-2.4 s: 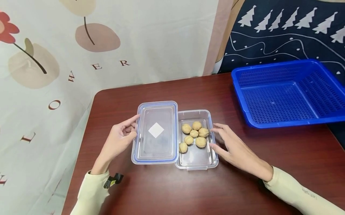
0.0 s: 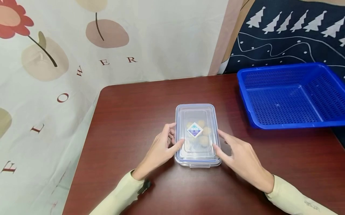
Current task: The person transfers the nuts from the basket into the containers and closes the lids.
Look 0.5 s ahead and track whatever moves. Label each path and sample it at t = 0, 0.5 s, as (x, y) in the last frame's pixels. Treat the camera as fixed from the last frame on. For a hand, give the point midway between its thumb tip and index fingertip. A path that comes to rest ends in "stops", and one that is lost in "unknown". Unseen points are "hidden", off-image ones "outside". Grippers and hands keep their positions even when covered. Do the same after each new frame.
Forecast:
right hand: (213, 138) (211, 145)

